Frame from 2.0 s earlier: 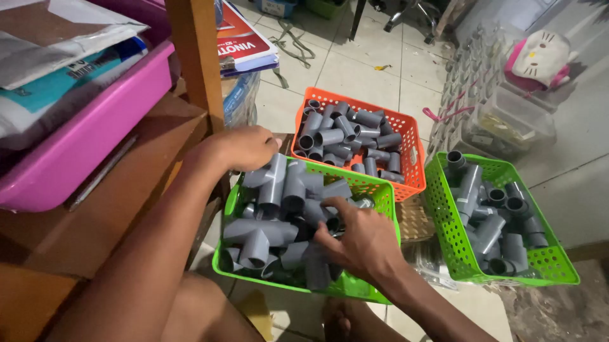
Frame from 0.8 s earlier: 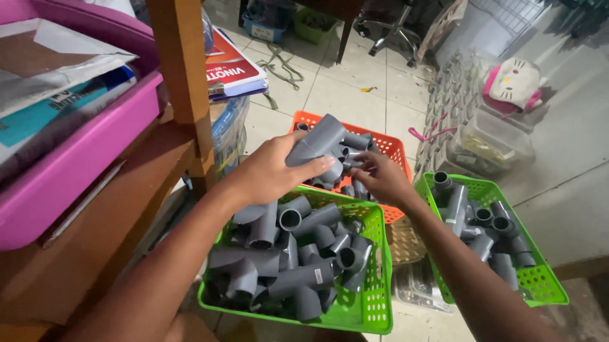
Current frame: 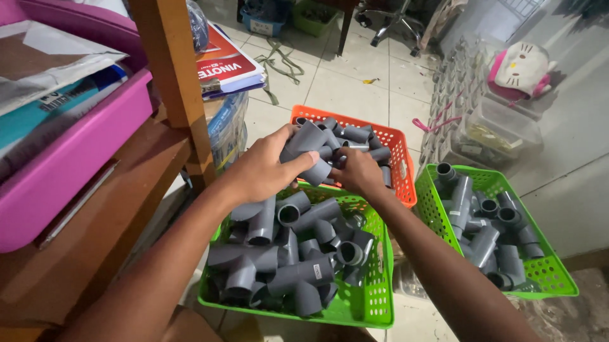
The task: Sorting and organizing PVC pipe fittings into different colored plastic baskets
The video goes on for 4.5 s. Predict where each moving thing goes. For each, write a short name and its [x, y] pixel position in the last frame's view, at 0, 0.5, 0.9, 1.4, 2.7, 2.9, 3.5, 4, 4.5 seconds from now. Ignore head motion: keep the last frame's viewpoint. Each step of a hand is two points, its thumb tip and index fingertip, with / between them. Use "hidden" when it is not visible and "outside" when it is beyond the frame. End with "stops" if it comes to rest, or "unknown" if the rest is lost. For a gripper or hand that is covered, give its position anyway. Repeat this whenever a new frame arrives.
gray PVC tee fitting: [306, 149] [307, 151] [313, 160] [314, 164] [292, 148] [291, 147] [290, 150] [320, 142] [306, 159]
short gray PVC pipe: [340, 162] [342, 162] [351, 136] [333, 142] [283, 110] [279, 109] [273, 114] [291, 123] [280, 168]
short gray PVC pipe: hidden hidden hidden hidden [343, 133] [338, 144] [325, 135] [343, 113] [303, 119]
left hand: [312, 157]/[307, 146] [312, 160]/[307, 145] [326, 172]/[319, 147] [334, 168]/[327, 136] [295, 123]/[280, 111] [288, 120]/[272, 111] [301, 117]/[273, 115] [290, 110]/[281, 109] [313, 144]/[309, 112]
right hand: [328, 172]/[334, 159] [342, 172]/[353, 160] [372, 130]/[358, 120] [341, 142]/[328, 125] [355, 142]/[344, 120] [353, 147]/[334, 126] [330, 145]/[334, 115] [324, 167]/[347, 94] [323, 163]/[323, 91]

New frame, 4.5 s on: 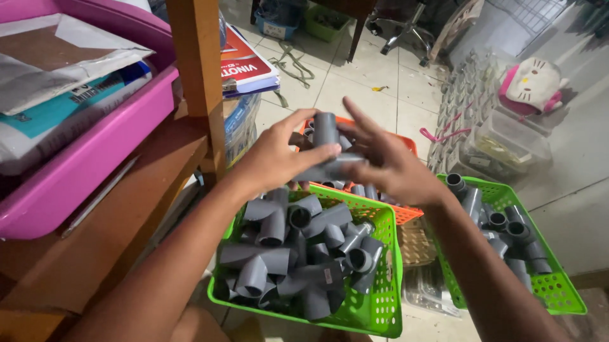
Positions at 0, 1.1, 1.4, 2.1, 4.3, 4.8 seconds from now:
gray PVC tee fitting: [325, 164] [322, 138] [330, 145] [342, 155] [489, 194] [488, 207]
short gray PVC pipe: [325, 124] [301, 100] [310, 107] [331, 113] hidden hidden
left hand: [334, 149]/[330, 118] [317, 117]/[293, 96] [329, 126]/[306, 105] [334, 126]/[329, 111] unknown
right hand: [343, 169]/[345, 98] [385, 144]/[384, 136] [397, 133]/[384, 117] [315, 189]/[366, 114] [490, 200]/[489, 173] [504, 192]/[496, 169]

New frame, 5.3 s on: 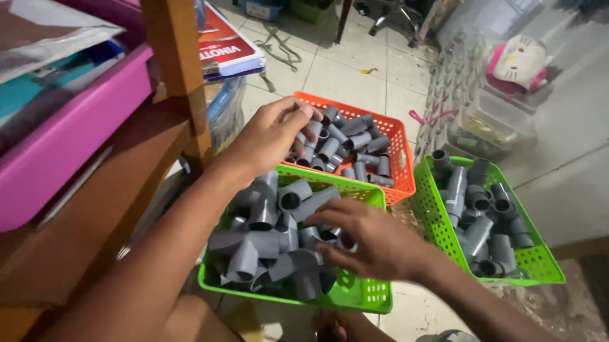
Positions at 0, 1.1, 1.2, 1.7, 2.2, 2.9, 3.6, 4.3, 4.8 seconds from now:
gray PVC tee fitting with label: [299, 268] [346, 167] [332, 134] [262, 98] [272, 106] [294, 132] [303, 156] [290, 150] [291, 145]
short gray PVC pipe: hidden hidden hidden [296, 142] [304, 131] [315, 89] [312, 113] [280, 106] [274, 106]
short gray PVC pipe: hidden hidden hidden hidden hidden hidden hidden [328, 134] [336, 118]
left hand: [310, 106]/[320, 124] [364, 156]/[364, 131] [339, 113]/[343, 118] [253, 71]/[255, 83] [265, 82]/[262, 90] [306, 114]/[298, 81] [320, 145]/[317, 90] [301, 109]/[287, 100] [281, 107]/[268, 101]
right hand: [319, 245]/[305, 223] [359, 167]/[348, 127] [359, 115]/[342, 90] [288, 151]/[288, 127] [297, 144]/[304, 127] [318, 90]/[310, 90] [316, 120]/[308, 119] [317, 140]/[317, 127] [336, 121]/[344, 109]

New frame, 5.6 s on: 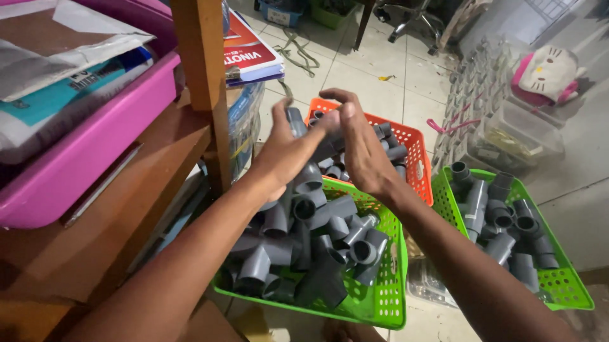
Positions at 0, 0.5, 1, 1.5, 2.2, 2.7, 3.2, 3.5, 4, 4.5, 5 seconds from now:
gray PVC tee fitting with label: [310, 157] [312, 154] [314, 146] [300, 134] [316, 142] [329, 152] [349, 145] [372, 146] [475, 150] [540, 238] [521, 259]
short gray PVC pipe: [296, 121] [287, 123] [279, 125] [257, 118] [271, 115] [294, 125] [307, 124] [331, 126] [451, 122] [509, 226] hidden
short gray PVC pipe: [336, 136] [318, 116] [318, 110] [296, 96] [309, 102] [328, 109] [362, 109] [395, 113] [507, 125] [556, 220] hidden
short gray PVC pipe: hidden hidden hidden [363, 126] [356, 161] hidden hidden hidden hidden hidden hidden
left hand: [333, 116]/[288, 104] [320, 94]/[306, 115] [319, 91]/[281, 116] [283, 74]/[258, 104] [308, 87]/[279, 103] [333, 104]/[296, 112] [328, 104]/[316, 119] [344, 115]/[339, 120] [375, 131]/[369, 104] [355, 113]/[359, 112] [361, 131]/[360, 123]
right hand: [344, 107]/[321, 90] [334, 143]/[330, 134] [345, 176]/[339, 159] [370, 133]/[388, 119] [335, 178]/[353, 158] [326, 177]/[344, 114] [342, 171]/[375, 97] [353, 166]/[401, 94] [440, 166]/[510, 118] [527, 266]/[548, 213] [505, 262]/[530, 209]

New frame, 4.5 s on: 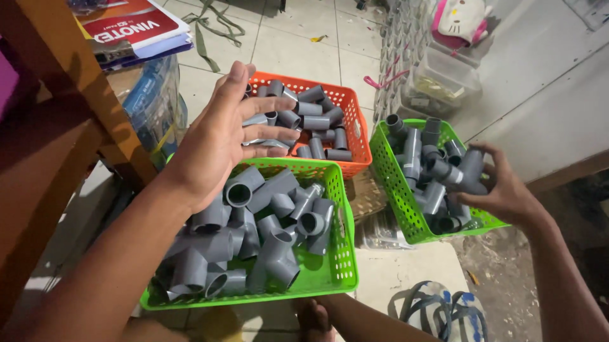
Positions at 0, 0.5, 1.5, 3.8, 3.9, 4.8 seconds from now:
gray PVC tee fitting with label: [464, 174] [448, 196] stops
gray PVC tee fitting: [317, 225] [317, 225] [301, 161] hidden [390, 290] [259, 144]
short gray PVC pipe: hidden hidden hidden [314, 119] [320, 106] [294, 89]
left hand: [238, 72]/[262, 73] [260, 95]/[269, 86] [207, 64]/[245, 74] unknown
right hand: [456, 202]/[469, 149] [437, 203]/[454, 149] [311, 161]/[311, 125] [311, 131]/[309, 107] [311, 117]/[314, 95] [293, 96]/[293, 60]

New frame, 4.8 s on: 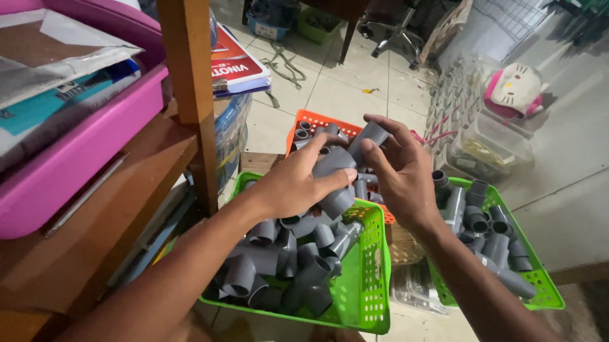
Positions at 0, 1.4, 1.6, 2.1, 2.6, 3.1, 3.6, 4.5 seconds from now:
gray PVC tee fitting: [334, 179] [316, 169] [315, 165] [299, 154] [314, 155] [322, 163] [325, 150] [328, 143]
short gray PVC pipe: [367, 140] [313, 130] [309, 129] [278, 120] [287, 124] [293, 171] hidden hidden
short gray PVC pipe: hidden [361, 177] [363, 166] [341, 133] [345, 133] [326, 127] [310, 111] [308, 108]
left hand: [349, 177]/[346, 151] [318, 138]/[308, 120] [317, 135]/[304, 119] [290, 130]/[267, 118] [306, 133]/[284, 128] [324, 146]/[317, 104] [322, 142]/[308, 108] [319, 133]/[298, 107]
right hand: [367, 145]/[371, 117] [352, 183]/[360, 168] [355, 171]/[354, 158] [354, 134]/[351, 117] [299, 181]/[347, 116] [325, 184]/[328, 100] [362, 142]/[357, 142] [381, 140]/[392, 127]

